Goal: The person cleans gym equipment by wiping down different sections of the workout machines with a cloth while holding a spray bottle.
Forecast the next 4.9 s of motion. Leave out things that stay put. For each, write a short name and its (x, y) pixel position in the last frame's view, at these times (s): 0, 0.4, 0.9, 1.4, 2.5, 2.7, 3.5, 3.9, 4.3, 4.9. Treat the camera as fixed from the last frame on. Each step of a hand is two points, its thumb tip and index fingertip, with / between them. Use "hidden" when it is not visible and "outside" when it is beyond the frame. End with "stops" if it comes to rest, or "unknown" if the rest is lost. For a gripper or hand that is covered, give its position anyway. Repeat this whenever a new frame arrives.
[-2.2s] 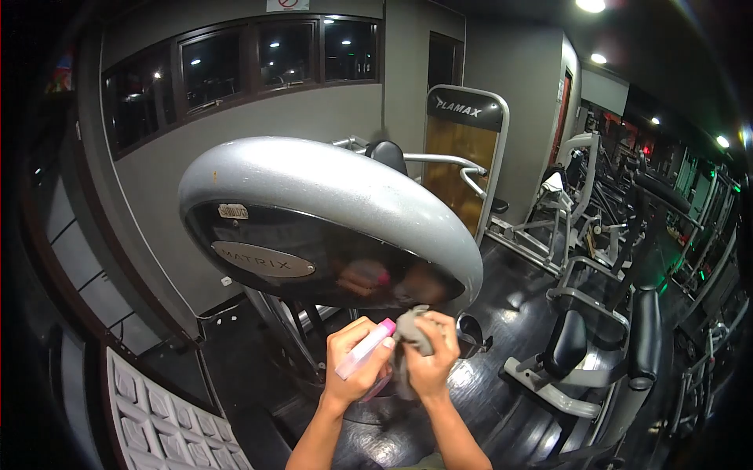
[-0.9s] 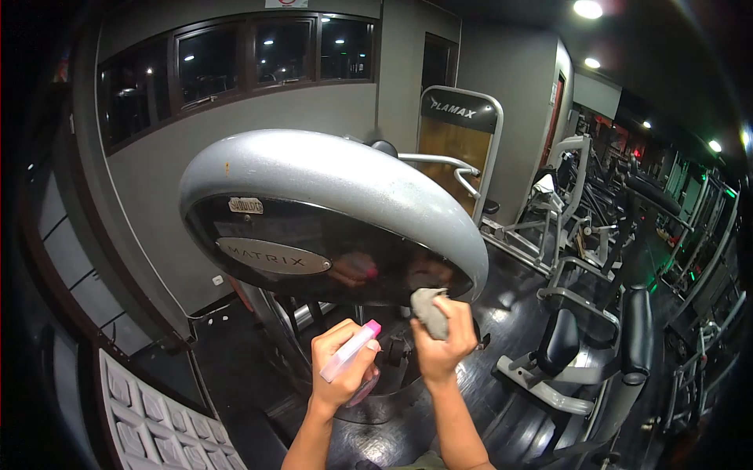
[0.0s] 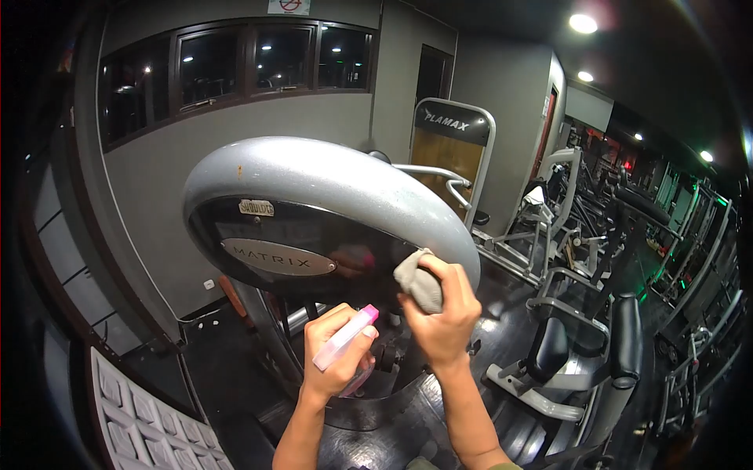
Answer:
clear spray bottle with pink nozzle: (349, 352) (337, 359) (351, 354) (378, 333) (399, 310) (393, 304) (333, 291) (317, 294) (306, 299) (300, 307)
gray cleaning cloth: (418, 282) (437, 276) (453, 256) (475, 230) (480, 239) (464, 221) (462, 222) (451, 251) (413, 257) (432, 281)
left hand: (370, 329)/(370, 338) (358, 335)/(360, 344) (374, 329)/(375, 338) (401, 300)/(401, 313) (419, 263)/(408, 269) (411, 264)/(399, 266) (346, 259)/(352, 271) (331, 270)/(339, 279) (324, 275)/(332, 286) (323, 290)/(331, 295)
right hand: (403, 289)/(422, 262) (431, 280)/(438, 256) (445, 255)/(451, 233) (464, 231)/(480, 203) (464, 240)/(474, 200) (443, 224)/(450, 179) (440, 225)/(456, 194) (429, 260)/(449, 229) (399, 265)/(420, 234) (418, 272)/(444, 264)

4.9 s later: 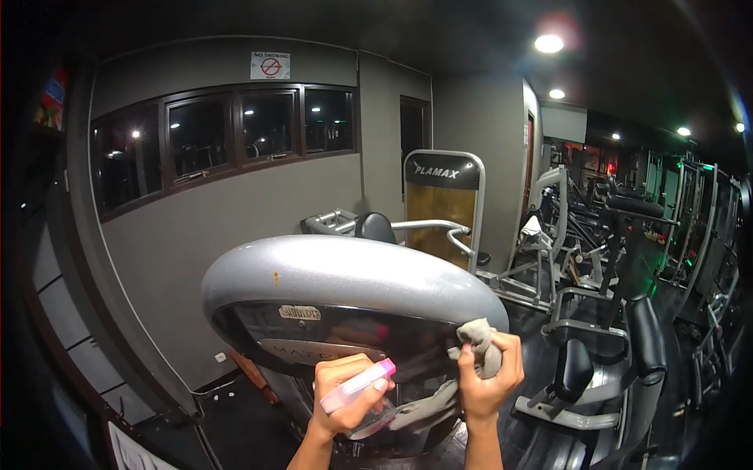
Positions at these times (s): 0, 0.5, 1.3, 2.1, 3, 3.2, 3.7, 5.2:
clear spray bottle with pink nozzle: (362, 399) (357, 403) (347, 411) (348, 412) (340, 420) (336, 422) (336, 419) (302, 418)
gray cleaning cloth: (476, 352) (467, 357) (460, 374) (456, 381) (412, 395) (424, 396) (421, 397) (403, 389)
left hand: (383, 382)/(388, 383) (378, 386)/(383, 389) (364, 398)/(370, 401) (365, 399)/(371, 401) (354, 408)/(359, 412) (350, 410)/(355, 413) (352, 403)/(354, 410) (309, 404)/(318, 408)
right hand: (463, 347)/(486, 335) (449, 349)/(474, 346) (446, 364)/(467, 360) (443, 373)/(464, 371) (394, 391)/(418, 395) (409, 393)/(430, 393) (408, 392)/(429, 392) (384, 390)/(402, 380)

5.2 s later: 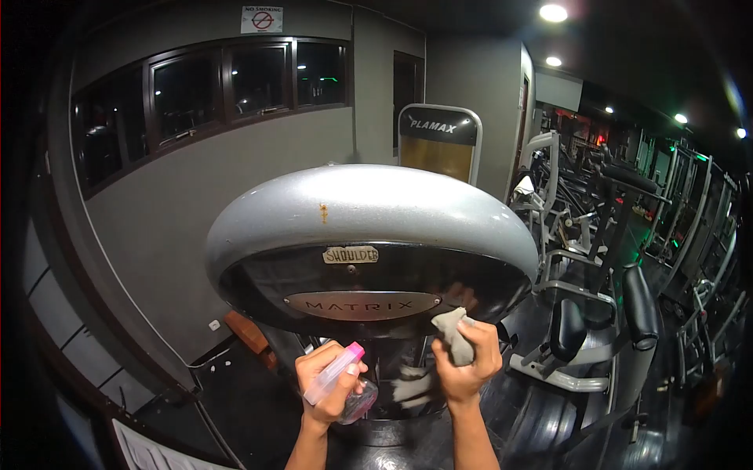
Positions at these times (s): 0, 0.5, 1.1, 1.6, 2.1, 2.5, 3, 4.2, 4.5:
clear spray bottle with pink nozzle: (345, 384) (342, 385) (334, 361) (333, 356) (341, 321) (331, 279) (319, 260) (241, 284) (231, 283)
gray cleaning cloth: (453, 337) (425, 326) (448, 306) (486, 279) (485, 250) (500, 209) (487, 202) (357, 155) (371, 202)
left hand: (354, 366)/(361, 369) (352, 368)/(359, 369) (355, 342)/(356, 341) (352, 330)/(361, 333) (362, 281)/(370, 285) (351, 227)/(361, 241) (337, 210)/(353, 229) (265, 253)/(280, 265) (253, 265)/(267, 267)
right hand: (429, 341)/(454, 326) (413, 335)/(427, 313) (433, 322)/(446, 286) (465, 292)/(477, 253) (460, 256)/(474, 216) (480, 199)/(485, 177) (461, 159)/(463, 155) (334, 153)/(345, 136) (363, 150)/(378, 139)

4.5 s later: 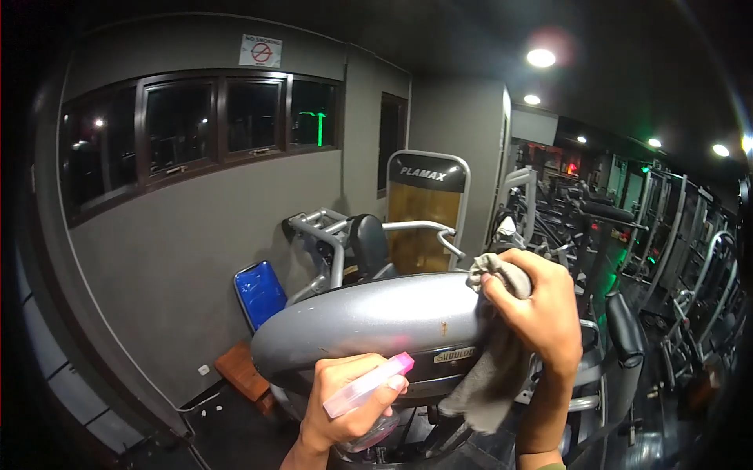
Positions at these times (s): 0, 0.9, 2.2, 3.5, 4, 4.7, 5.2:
clear spray bottle with pink nozzle: (367, 402) (381, 421) (378, 431) (375, 437) (377, 439) (388, 450) (368, 463)
gray cleaning cloth: (494, 323) (502, 359) (492, 392) (464, 413) (454, 415) (447, 427) (412, 424)
left hand: (395, 384)/(402, 381) (401, 398)/(404, 397) (394, 414)/(398, 409) (386, 427)/(391, 421) (391, 427)/(394, 425) (396, 431)/(398, 433) (372, 447)/(377, 447)
right hand: (488, 280)/(491, 265) (487, 344)/(508, 326) (475, 384)/(497, 374) (446, 407)/(469, 399) (437, 413)/(459, 404) (434, 426)/(452, 418) (408, 426)/(415, 415)

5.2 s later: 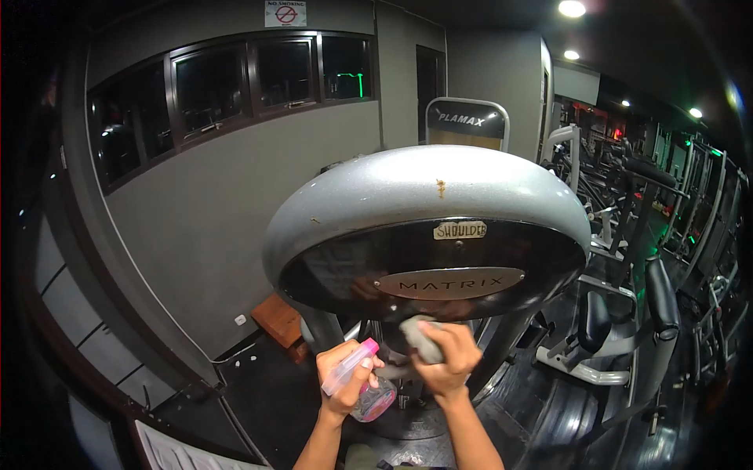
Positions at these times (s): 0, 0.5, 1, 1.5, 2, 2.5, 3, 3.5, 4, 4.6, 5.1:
clear spray bottle with pink nozzle: (361, 381) (345, 389) (345, 361) (327, 338) (321, 326) (313, 323) (305, 319) (294, 306) (270, 281) (259, 271) (234, 251)
gray cleaning cloth: (420, 341) (450, 344) (442, 332) (385, 320) (444, 332) (405, 303) (444, 289) (403, 262) (368, 245) (376, 227) (333, 210)
left hand: (368, 359)/(376, 364) (348, 367)/(357, 370) (352, 346)/(361, 346) (342, 324)/(350, 326) (342, 312)/(348, 315) (334, 310)/(338, 314) (330, 313)/(327, 312) (310, 280)/(323, 291) (287, 233)/(307, 250) (287, 218)/(298, 248) (252, 198)/(283, 216)
right hand: (417, 346)/(422, 327) (434, 341)/(451, 326) (425, 332)/(445, 315) (380, 327)/(388, 307) (422, 324)/(451, 312) (392, 304)/(407, 279) (424, 278)/(452, 261) (391, 267)/(404, 229) (361, 254)/(365, 218) (362, 229)/(370, 188) (325, 220)/(336, 183)

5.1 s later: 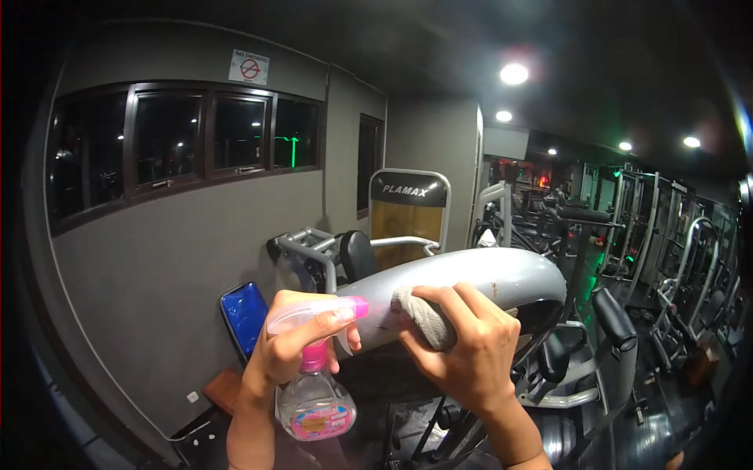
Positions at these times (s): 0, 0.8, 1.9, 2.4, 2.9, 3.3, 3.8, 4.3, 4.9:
clear spray bottle with pink nozzle: (314, 370) (263, 329) (252, 326) (250, 327) (248, 334) (251, 340) (250, 358) (275, 404) (290, 412)
gray cleaning cloth: (426, 320) (433, 298) (383, 324) (383, 365) (374, 374) (387, 391) (394, 387) (407, 430) (407, 376)
left hand: (340, 314)/(360, 327) (293, 288)/(318, 311) (282, 292)/(302, 317) (273, 296)/(295, 323) (271, 303)/(297, 327) (273, 309)/(300, 330) (269, 335)/(297, 348) (308, 394)/(290, 396) (317, 404)/(310, 407)
right hand: (415, 328)/(429, 296) (406, 256)/(431, 248) (377, 271)/(408, 261) (409, 317)/(425, 317) (404, 330)/(427, 331) (409, 354)/(431, 346) (381, 380)/(404, 370) (404, 414)/(422, 411) (389, 372)/(414, 362)

